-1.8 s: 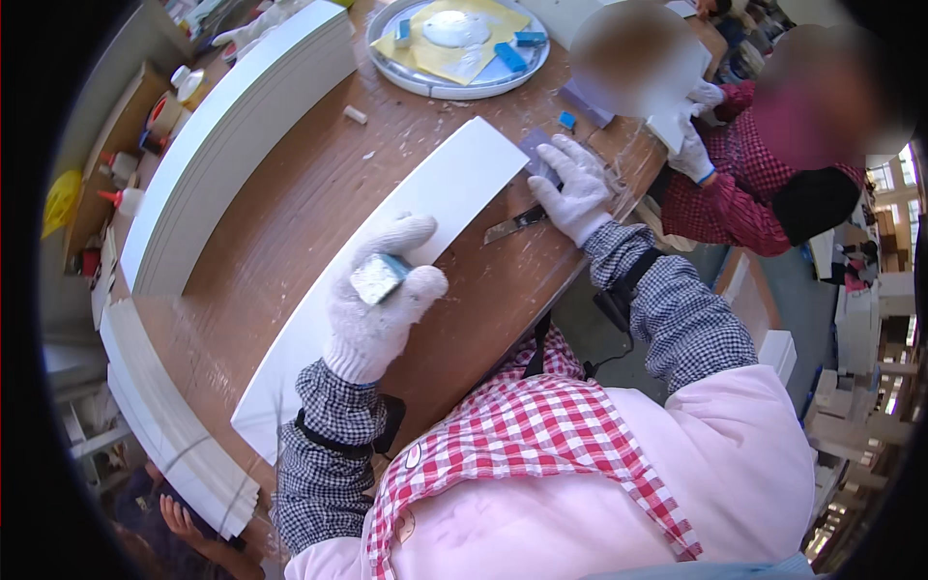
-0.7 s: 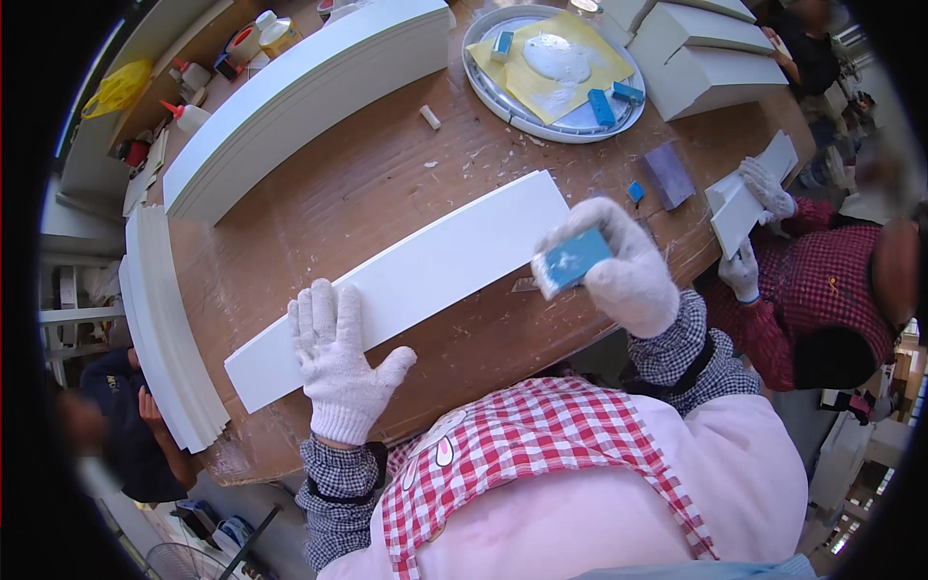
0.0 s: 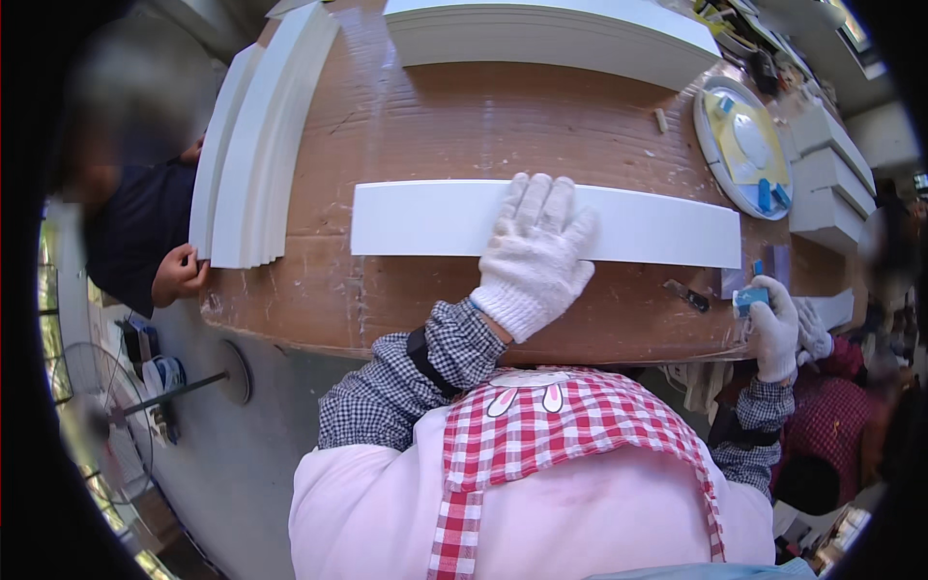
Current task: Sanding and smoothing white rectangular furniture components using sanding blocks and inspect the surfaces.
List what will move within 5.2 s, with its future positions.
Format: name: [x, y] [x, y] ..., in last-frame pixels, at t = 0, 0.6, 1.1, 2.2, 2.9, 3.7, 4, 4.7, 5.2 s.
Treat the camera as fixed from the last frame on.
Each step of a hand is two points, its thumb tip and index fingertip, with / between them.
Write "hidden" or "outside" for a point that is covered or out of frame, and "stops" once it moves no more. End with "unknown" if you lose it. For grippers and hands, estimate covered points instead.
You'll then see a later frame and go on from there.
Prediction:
blue block with white-coated tip: [750, 300] [622, 308] [618, 301] [698, 215] [602, 197] [557, 187] [781, 206] [723, 197] [711, 189]
long white board: [551, 220] [552, 212] [549, 179] [262, 124] stops
long white board: hidden hidden [583, 235] [532, 216] [546, 215] [579, 219] [576, 215] [571, 215] [544, 219]
left hand: [582, 264]/[585, 212] [408, 277]/[353, 203] [418, 233]/[416, 149] [542, 236]/[496, 163] [390, 237]/[354, 193] [525, 252]/[528, 167] [513, 253]/[509, 160] [498, 252]/[509, 204] [576, 258]/[545, 177]
right hand: [751, 302]/[748, 279] [640, 302]/[620, 281] [635, 297]/[613, 276] [728, 226]/[693, 191] [651, 194]/[601, 169] [626, 177]/[591, 163] [795, 215]/[778, 203] [752, 205]/[729, 177] [740, 194]/[715, 172]

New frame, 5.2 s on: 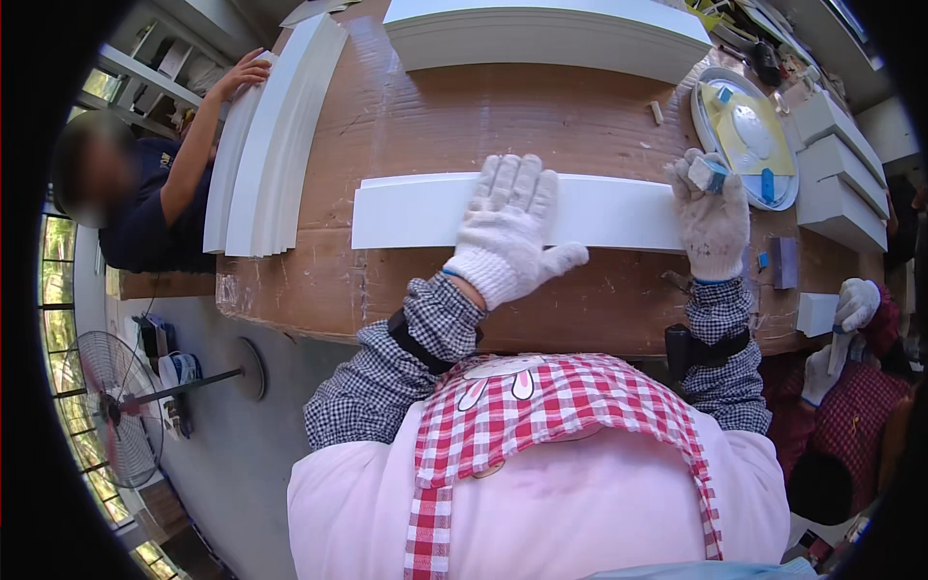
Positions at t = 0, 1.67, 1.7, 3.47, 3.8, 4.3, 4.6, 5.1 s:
blue block with white-coated tip: [708, 173] [784, 205] [789, 210] [715, 231] [726, 249] [575, 278] [508, 271] [344, 255]
purple sanding block: [739, 265] [739, 265] [739, 265] [739, 265] [739, 265] [739, 265] [739, 265] [760, 253]
long white board: [544, 212] [557, 216] [557, 215] [322, 87] [285, 91] [273, 139] stops
left hand: [571, 246]/[540, 167] [471, 245]/[445, 167] [477, 245]/[453, 168] [300, 199]/[256, 156] [273, 171]/[235, 155] [520, 288]/[519, 180] [541, 288]/[546, 235] [363, 245]/[347, 221]
right hand: [738, 176]/[710, 155] [799, 206]/[783, 189] [798, 207]/[782, 190] [743, 230]/[713, 209] [753, 247]/[723, 222] [601, 257]/[555, 247] [621, 277]/[622, 253] [737, 263]/[769, 242]

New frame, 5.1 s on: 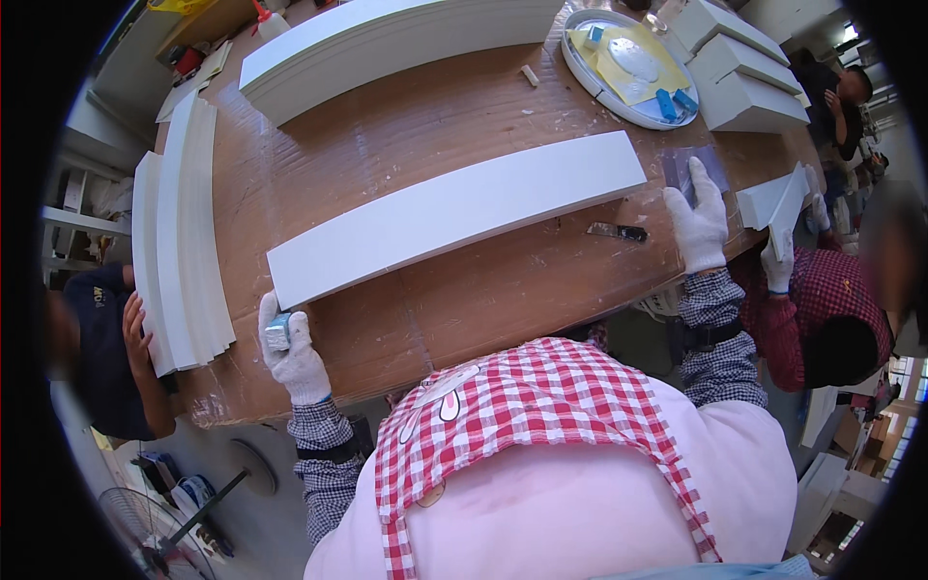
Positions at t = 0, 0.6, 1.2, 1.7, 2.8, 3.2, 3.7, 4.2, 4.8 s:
blue block with white-coated tip: [278, 332] [294, 327] [299, 324] [287, 325] [264, 256] [264, 257] [257, 264] [248, 272] [243, 271]
purple sanding block: [682, 173] [639, 173] [285, 272] [300, 285] [327, 303] [315, 306] [298, 243] [581, 163] [654, 183]
left hand: [292, 316]/[268, 298] [305, 310]/[278, 296] [311, 306]/[286, 296] [298, 307]/[279, 300] [288, 245]/[283, 241] [286, 246]/[281, 242] [279, 252]/[274, 247] [265, 260]/[264, 252] [261, 259]/[260, 252]
right hand: [661, 191]/[687, 159] [613, 200]/[633, 156] [317, 289]/[291, 259] [339, 281]/[301, 262] [378, 304]/[342, 289] [351, 304]/[322, 289] [332, 271]/[314, 224] [594, 199]/[609, 151] [632, 223]/[644, 204]

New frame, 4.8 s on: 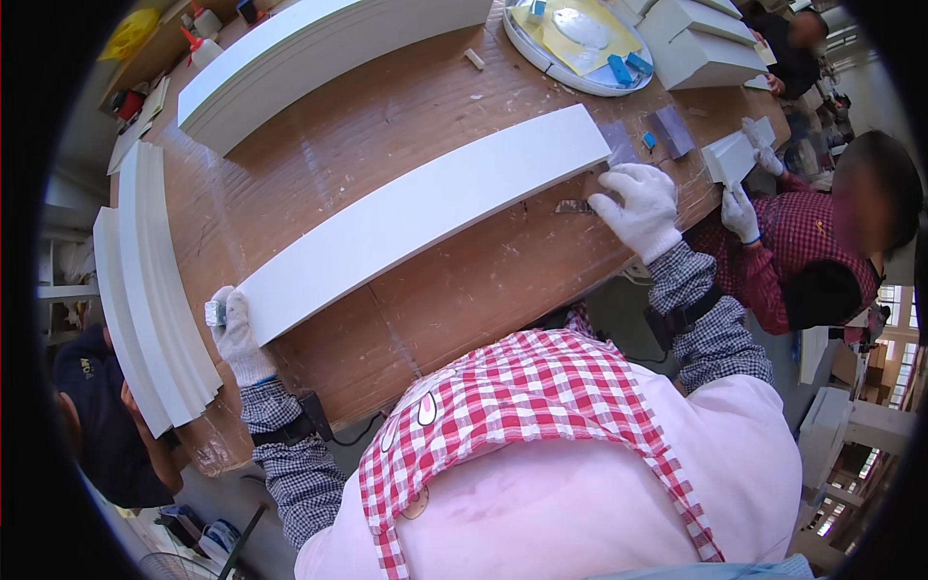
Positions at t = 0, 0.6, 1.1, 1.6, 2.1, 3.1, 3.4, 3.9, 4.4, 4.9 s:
blue block with white-coated tip: [216, 312] [226, 301] [230, 299] [230, 299] [231, 298] [290, 309] [346, 268] [454, 267] [513, 256] [544, 270]
small black-handled knife: [583, 206] [429, 274] [306, 279] [305, 281] [295, 251] [621, 117] [580, 157] [562, 182] [540, 211] [515, 244]
long white board: [413, 210] [395, 218] [389, 219] [385, 218] [385, 219] [415, 208] [424, 204] [443, 192] [450, 187] [425, 177]
left hand: [231, 296]/[229, 288] [244, 282]/[238, 279] [248, 280]/[242, 278] [250, 281]/[243, 278] [248, 281]/[242, 279] [304, 299]/[276, 275] [351, 271]/[338, 235] [492, 264]/[471, 202] [419, 261]/[399, 177] [344, 242]/[334, 207]
right hand: [601, 194]/[610, 173] [441, 277]/[436, 273] [324, 284]/[308, 286] [319, 289]/[303, 291] [306, 274]/[289, 265] [612, 118]/[613, 106] [593, 175]/[588, 157] [508, 238]/[495, 216] [528, 234]/[505, 228] [560, 249]/[520, 229]

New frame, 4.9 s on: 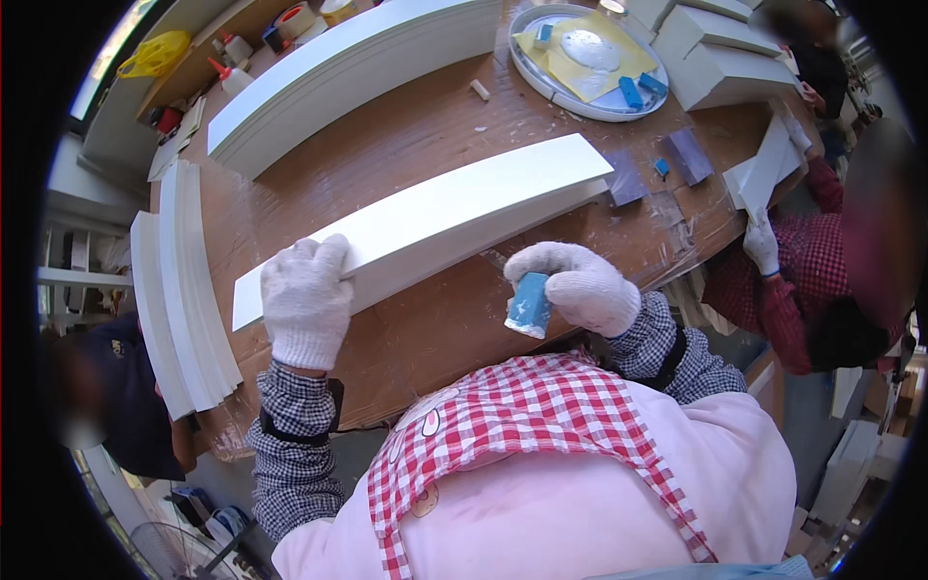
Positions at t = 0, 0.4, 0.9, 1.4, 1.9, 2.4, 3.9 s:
blue block with white-coated tip: [529, 304] [499, 185] [500, 166] [483, 175] [263, 330] [267, 364] [254, 269]
purple sanding block: [624, 177] [624, 177] [624, 177] [624, 177] [624, 177] [624, 177] [459, 174]
long white board: [420, 212] [389, 255] [392, 253] [383, 253] [376, 261] [377, 260] [415, 243]
left hand: [349, 268]/[341, 238] [479, 293]/[439, 228] [274, 320]/[237, 316] [424, 298]/[412, 264] [270, 341]/[268, 320] [279, 368]/[262, 357] [240, 291]/[257, 268]
right hand: [543, 285]/[510, 263] [534, 163]/[483, 156] [523, 144]/[476, 142] [491, 157]/[448, 148] [348, 271]/[339, 229] [363, 251]/[356, 224] [479, 222]/[473, 169]

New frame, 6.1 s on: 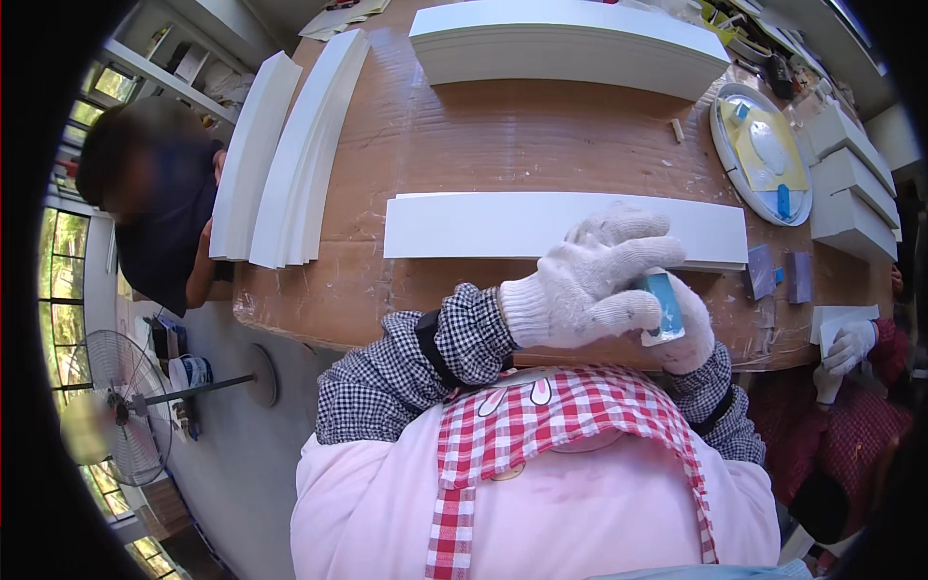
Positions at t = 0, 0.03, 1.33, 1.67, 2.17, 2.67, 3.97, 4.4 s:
blue block with white-coated tip: [661, 307] [658, 307] [656, 305] [623, 292] [498, 256] [409, 246] [390, 275] [394, 269]
purple sanding block: [760, 271] [760, 271] [760, 271] [760, 271] [765, 254] [769, 237] [693, 223] [387, 213]
long white board: [568, 228] [568, 228] [303, 103] [298, 147] stops
left hand: [654, 323]/[672, 258] [650, 320]/[665, 250] [291, 179]/[253, 159] [430, 203]/[404, 128] [523, 253]/[515, 212] [426, 243]/[404, 211] [410, 268]/[396, 245] [413, 260]/[396, 243]
right hand: [615, 328]/[622, 286] [615, 326]/[620, 287] [686, 293]/[651, 259] [655, 270]/[620, 241] [727, 259]/[743, 233] [758, 247]/[781, 225] [692, 247]/[706, 205] [406, 232]/[402, 204]

